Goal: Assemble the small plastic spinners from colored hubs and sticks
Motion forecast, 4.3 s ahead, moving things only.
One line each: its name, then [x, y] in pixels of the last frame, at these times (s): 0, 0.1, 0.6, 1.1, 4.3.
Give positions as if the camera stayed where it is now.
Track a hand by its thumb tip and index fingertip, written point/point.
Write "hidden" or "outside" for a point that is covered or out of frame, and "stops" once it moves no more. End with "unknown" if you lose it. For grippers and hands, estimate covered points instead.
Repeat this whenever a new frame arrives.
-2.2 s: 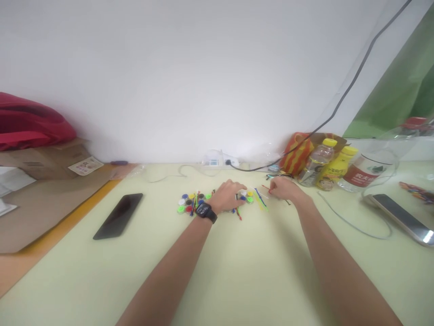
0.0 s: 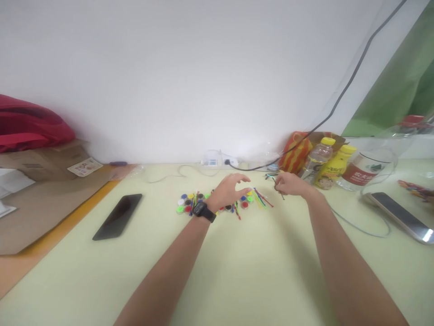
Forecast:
black plastic stick: [280, 193] [264, 187] [268, 182] [270, 201] [262, 203]
left hand: [251, 190]/[252, 184] [257, 189]/[259, 179] [262, 212]/[260, 209] [256, 208]/[258, 197] unknown
right hand: [277, 191]/[276, 190] [266, 187]/[264, 186] [267, 189]/[266, 189] [257, 196]/[261, 192] [284, 212]/[280, 212]

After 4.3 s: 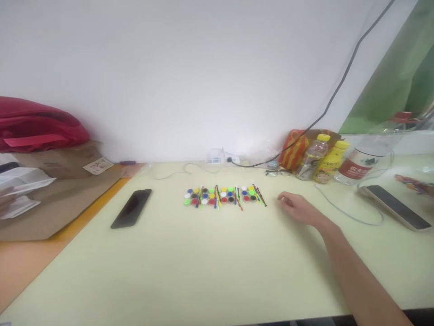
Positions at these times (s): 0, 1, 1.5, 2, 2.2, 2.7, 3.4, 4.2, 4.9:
right hand: [282, 204]/[279, 204] [279, 207]/[275, 206] [279, 208]/[275, 206] [274, 204]/[272, 206] [272, 200]/[272, 205] [266, 200]/[270, 205] [274, 189]/[269, 190] [273, 189]/[272, 192] [264, 201]/[267, 205]

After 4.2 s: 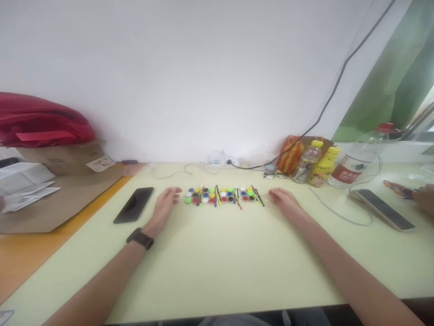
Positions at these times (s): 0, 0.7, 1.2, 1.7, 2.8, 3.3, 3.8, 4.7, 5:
black plastic stick: [260, 197] [259, 195] [263, 190] [260, 197] [227, 226] [228, 222] [231, 226] stops
black round hub: [252, 198] [252, 198] [252, 198] [252, 198] [232, 227] stops
left hand: [176, 187]/[180, 191] [209, 226]/[192, 226] [210, 227]/[195, 230] [212, 230]/[199, 235] [219, 234]/[218, 221] [226, 225]/[230, 223] [223, 228]/[230, 228] [223, 234]/[237, 224] [220, 224]/[231, 211]
right hand: [271, 189]/[270, 193] [262, 202]/[265, 205] [266, 198]/[267, 202] [265, 193]/[261, 195] [236, 229]/[232, 229] [241, 222]/[242, 232] [240, 227]/[241, 235] [247, 213]/[244, 222] [251, 206]/[265, 229]

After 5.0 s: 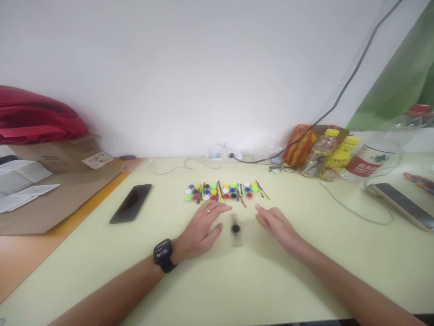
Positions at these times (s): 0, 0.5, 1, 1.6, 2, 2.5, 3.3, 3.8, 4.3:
red plastic stick: [263, 191] [263, 191] [263, 191] [263, 191] [263, 191] [266, 191] [275, 195] [268, 213] [263, 216]
red round hub: [249, 195] [249, 195] [249, 195] [262, 208] [263, 217] [263, 217] [263, 217] [264, 216] [261, 218]
left hand: [221, 225]/[234, 211] [218, 215]/[211, 226] [219, 220]/[210, 228] [219, 220]/[209, 229] [220, 221]/[210, 229] [220, 220]/[211, 229] [220, 221]/[210, 228] [220, 219]/[211, 228] [221, 216]/[221, 222]
right hand: [256, 205]/[272, 230] [267, 195]/[268, 203] [259, 206]/[250, 194] [264, 209]/[263, 212] [269, 194]/[263, 190] [268, 194]/[262, 193] [275, 197]/[270, 195] [263, 221]/[268, 222] [260, 219]/[263, 222]

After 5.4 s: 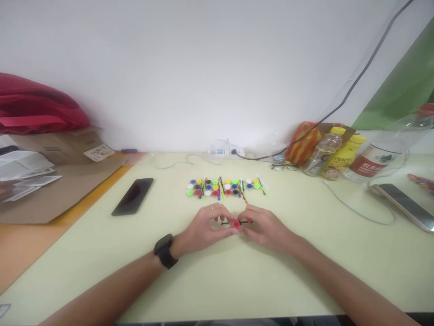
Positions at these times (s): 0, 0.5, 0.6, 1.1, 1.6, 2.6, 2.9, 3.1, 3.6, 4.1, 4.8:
black plastic stick: [235, 222] [269, 209] [271, 209] [268, 206] stops
red plastic stick: [248, 220] [272, 206] [274, 207] [254, 209] [245, 214] [236, 218] [236, 218] [236, 218] [237, 220] stops
black round hub: [239, 223] [273, 211] [275, 211] [273, 212] stops
red round hub: [236, 224] [239, 234] [239, 233] [239, 228] [238, 222] stops
left hand: [237, 231]/[238, 224] [239, 241]/[243, 235] [239, 241]/[243, 236] [238, 233]/[241, 223] [238, 226]/[237, 214] [230, 216]/[232, 213] [228, 217]/[228, 222] [229, 218]/[229, 224] [230, 219]/[225, 225] [228, 221]/[225, 227] [221, 201]/[222, 206]
right hand: [243, 226]/[241, 226] [281, 213]/[282, 214] [284, 212]/[285, 214] [257, 214]/[247, 212] [246, 217]/[233, 207] [241, 219]/[244, 216] [239, 219]/[243, 214] [239, 218]/[244, 213] [240, 219]/[246, 216] [240, 220]/[246, 220] [263, 196]/[278, 222]

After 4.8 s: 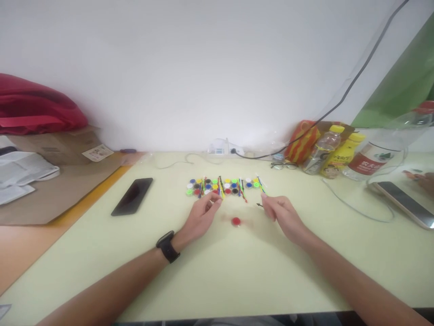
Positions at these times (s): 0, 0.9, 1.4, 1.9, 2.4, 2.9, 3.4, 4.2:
green round hub: [256, 185] [256, 185] [256, 185] [256, 185] [256, 185] [256, 185] [256, 185] [255, 205]
green plastic stick: [262, 187] [262, 187] [274, 191] [281, 185] [282, 177] [274, 187] [274, 189] [266, 199]
right hand: [262, 195]/[277, 221] [267, 196]/[260, 192] [270, 194]/[266, 195] [277, 186]/[276, 186] [282, 181]/[276, 179] [272, 189]/[267, 187] [273, 190]/[267, 189] [272, 201]/[267, 202]

